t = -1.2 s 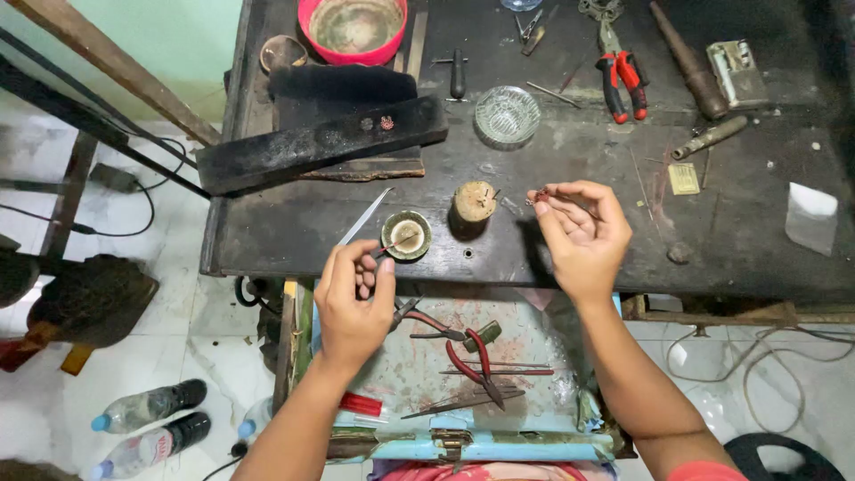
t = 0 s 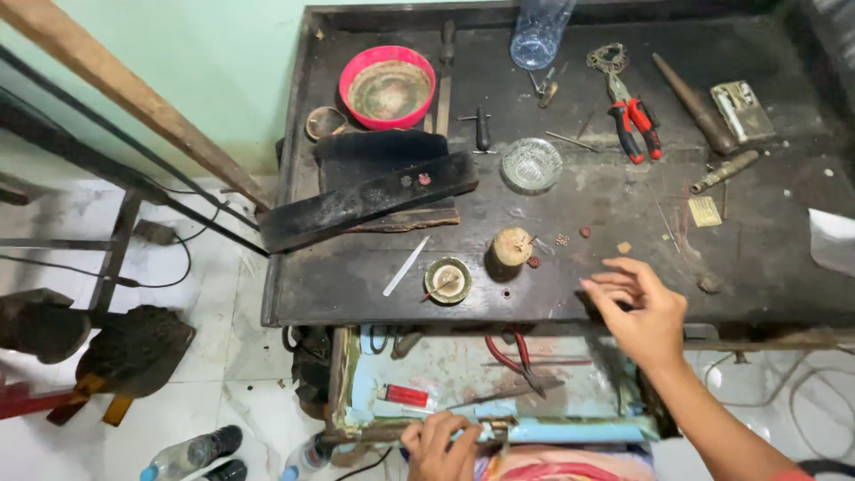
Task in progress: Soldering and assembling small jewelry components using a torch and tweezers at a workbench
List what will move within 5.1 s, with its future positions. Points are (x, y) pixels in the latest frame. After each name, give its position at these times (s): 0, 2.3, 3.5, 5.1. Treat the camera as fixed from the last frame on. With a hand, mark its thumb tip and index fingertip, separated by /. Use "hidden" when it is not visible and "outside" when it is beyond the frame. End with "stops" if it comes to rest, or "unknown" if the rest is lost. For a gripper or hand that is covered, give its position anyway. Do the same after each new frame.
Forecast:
light blue workbench drawer: (488, 385) (487, 355) stops
left hand: (480, 430)/(480, 433) (276, 398)/(274, 401) (247, 364)/(256, 357) (267, 249)/(271, 239)

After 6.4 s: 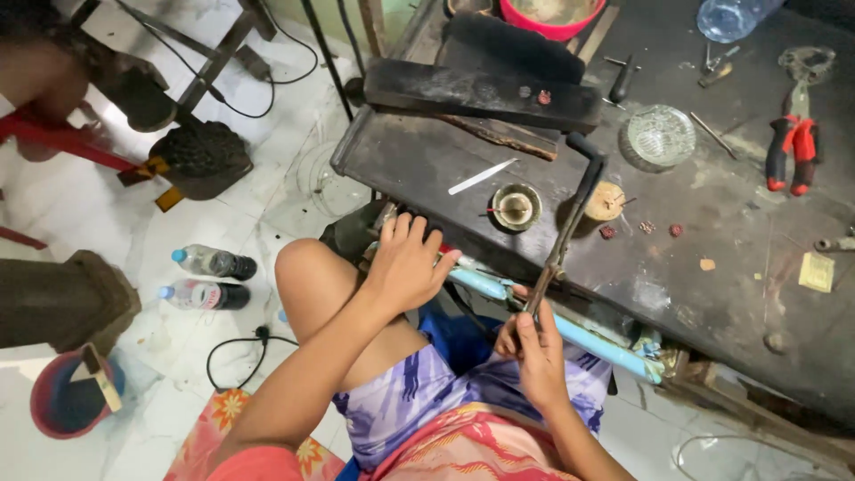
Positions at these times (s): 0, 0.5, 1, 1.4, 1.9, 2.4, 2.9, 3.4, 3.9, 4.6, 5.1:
metal gas torch: (566, 232) (533, 231) (537, 233) (547, 237) (545, 235) (544, 237) (543, 205) (504, 189) (502, 171) (509, 152) (503, 153)
red lighter: (444, 250) (446, 222) (488, 184) (531, 163) (536, 181) (536, 179) hidden hidden hidden hidden hidden
left hand: (458, 253)/(432, 243) (447, 224)/(430, 228) (500, 149)/(506, 171) (545, 124)/(558, 158) (549, 142)/(574, 171) (547, 150)/(571, 166) (470, 231)/(455, 239) (482, 234)/(484, 216) (470, 220)/(481, 189) (476, 212)/(485, 181) (473, 209)/(483, 178)
right hand: (522, 315)/(512, 287) (491, 311)/(536, 263) (498, 313)/(542, 266) (499, 315)/(550, 267) (494, 312)/(548, 263) (493, 313)/(548, 263) (491, 282)/(543, 231) (468, 270)/(510, 207) (577, 308)/(572, 288) (564, 316)/(563, 300) (565, 313)/(562, 299)

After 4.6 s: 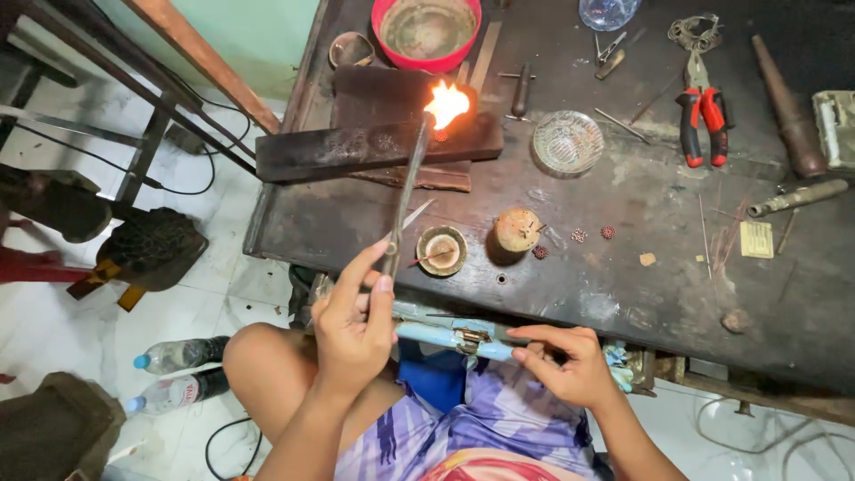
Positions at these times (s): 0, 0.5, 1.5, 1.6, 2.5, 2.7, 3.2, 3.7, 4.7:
metal gas torch: (401, 214) (395, 217) (399, 221) (392, 219) (395, 228) (399, 231) (400, 229) (398, 226) (405, 221)
right hand: (515, 352)/(510, 335) (516, 348)/(510, 334) (514, 347)/(509, 330) (514, 347)/(508, 330) (501, 362)/(497, 336) (494, 367)/(486, 335) (491, 401)/(480, 358) (497, 371)/(505, 347) (472, 376)/(491, 356)

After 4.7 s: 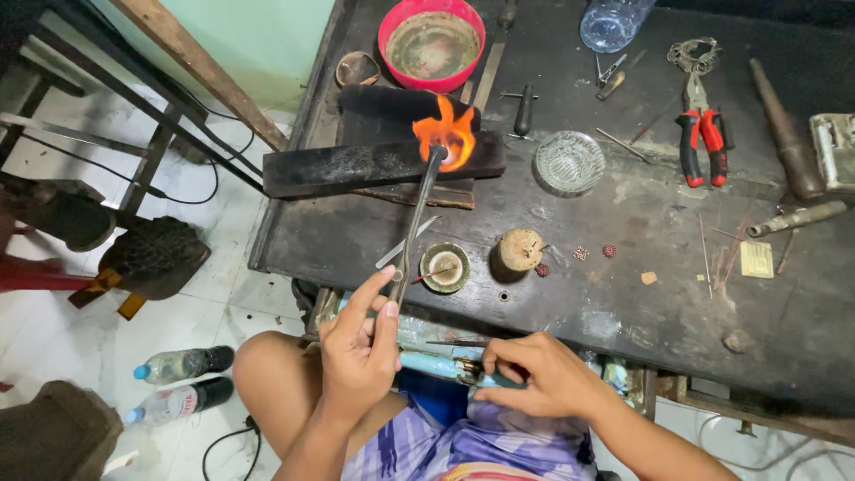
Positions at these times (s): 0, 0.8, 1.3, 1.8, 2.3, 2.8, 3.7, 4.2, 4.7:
left hand: (388, 309)/(391, 273) (388, 307)/(389, 271) (385, 305)/(387, 268) (393, 305)/(394, 269) (382, 302)/(384, 265) (387, 305)/(392, 268) (377, 303)/(378, 264) (379, 301)/(381, 263) (374, 307)/(375, 267)
right hand: (475, 396)/(493, 376) (477, 373)/(503, 377) stops

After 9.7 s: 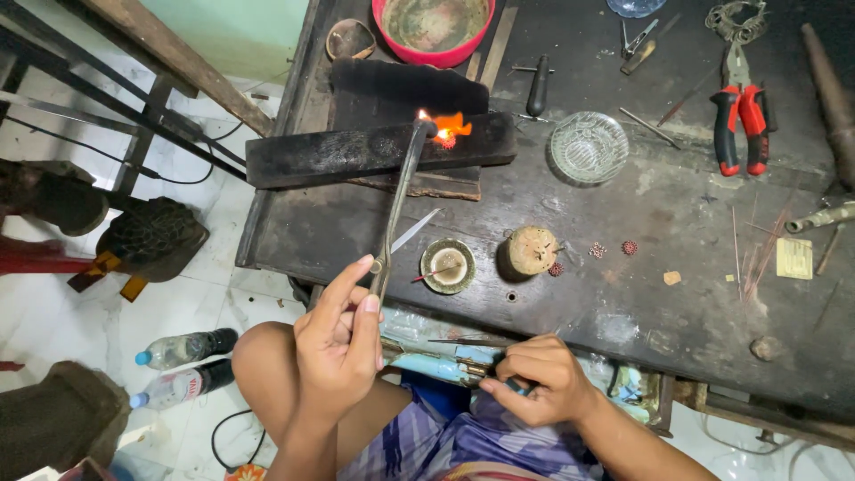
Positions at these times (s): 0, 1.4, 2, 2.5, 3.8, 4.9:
metal gas torch: (391, 224) (373, 222) (402, 231) (402, 228) (397, 231) (397, 233)
left hand: (370, 302)/(369, 263) (353, 296)/(344, 256) (375, 304)/(377, 267) (376, 300)/(380, 262) (371, 306)/(373, 269) (372, 307)/(374, 270)

